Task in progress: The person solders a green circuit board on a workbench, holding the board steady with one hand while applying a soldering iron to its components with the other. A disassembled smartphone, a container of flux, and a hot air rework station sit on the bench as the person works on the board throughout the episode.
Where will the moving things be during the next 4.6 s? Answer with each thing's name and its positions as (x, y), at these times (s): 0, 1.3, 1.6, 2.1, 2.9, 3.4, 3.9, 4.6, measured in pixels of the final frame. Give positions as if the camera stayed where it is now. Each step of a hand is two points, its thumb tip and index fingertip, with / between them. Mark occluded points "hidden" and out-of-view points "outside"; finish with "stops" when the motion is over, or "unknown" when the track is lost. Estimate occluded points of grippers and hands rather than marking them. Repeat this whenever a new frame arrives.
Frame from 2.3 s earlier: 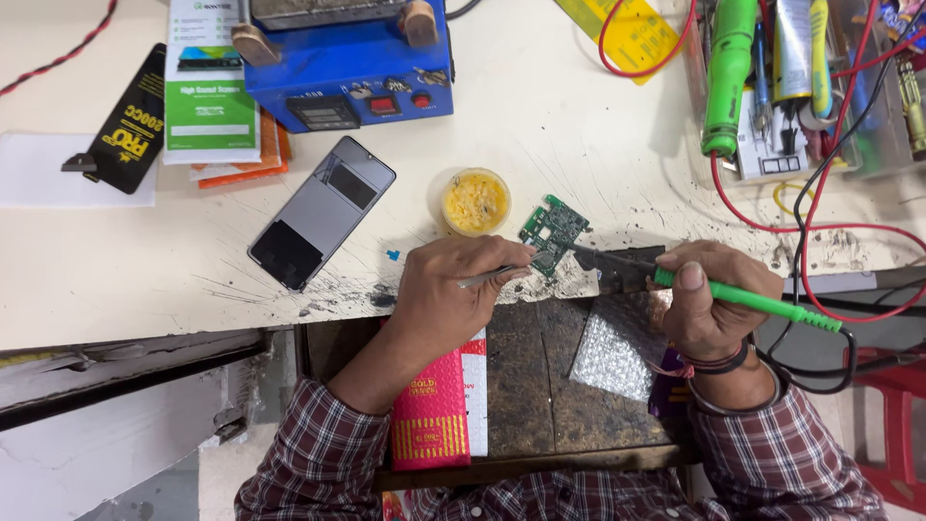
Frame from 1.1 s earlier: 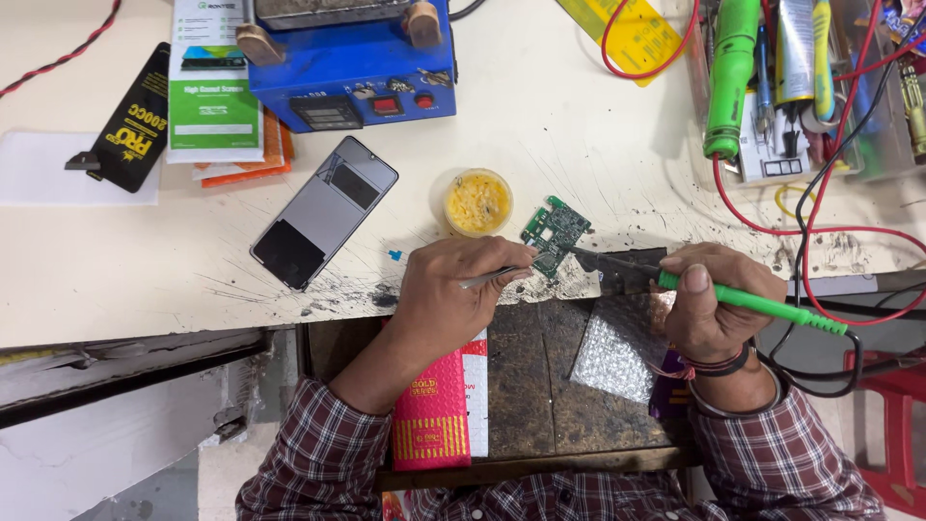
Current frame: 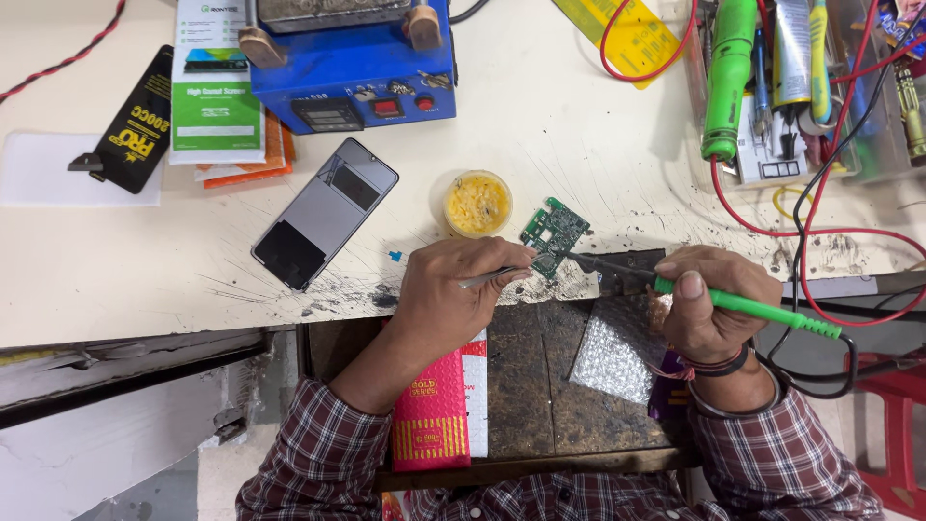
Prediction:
green soldering iron: (710, 297) (715, 296) (714, 298) (713, 294) (707, 295) (722, 296) (705, 283) (689, 281)
right hand: (692, 269)/(679, 269) (700, 268)/(689, 271) (699, 268)/(682, 271) (697, 265)/(685, 268) (691, 268)/(676, 268) (710, 272)/(694, 268) (691, 257)/(669, 258) (678, 256)/(663, 259)

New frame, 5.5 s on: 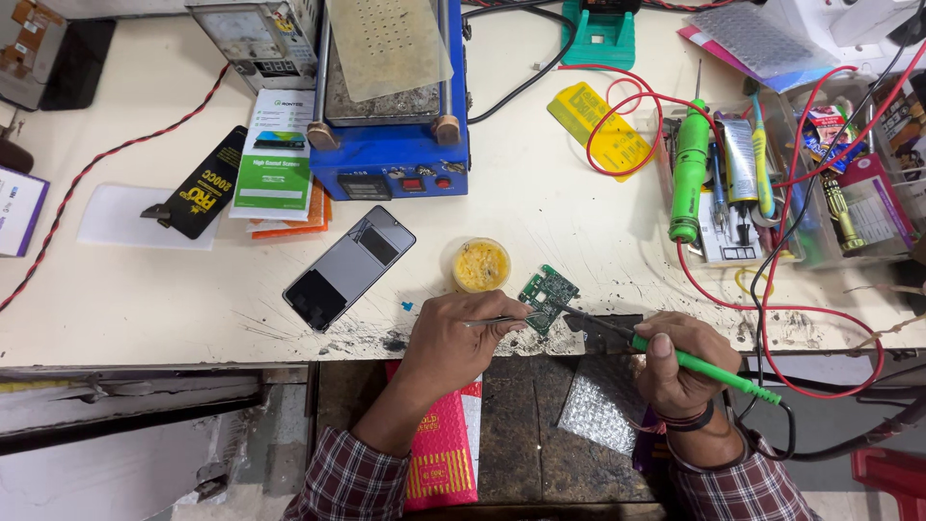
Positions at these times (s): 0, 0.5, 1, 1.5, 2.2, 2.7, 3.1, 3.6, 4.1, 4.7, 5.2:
green soldering iron: (673, 356) (673, 362) (673, 362) (675, 359) (693, 368) stops
right hand: (662, 331)/(652, 331) (661, 337)/(651, 335) (663, 335)/(650, 335) (665, 332)/(653, 335) (679, 345)/(667, 340) stops

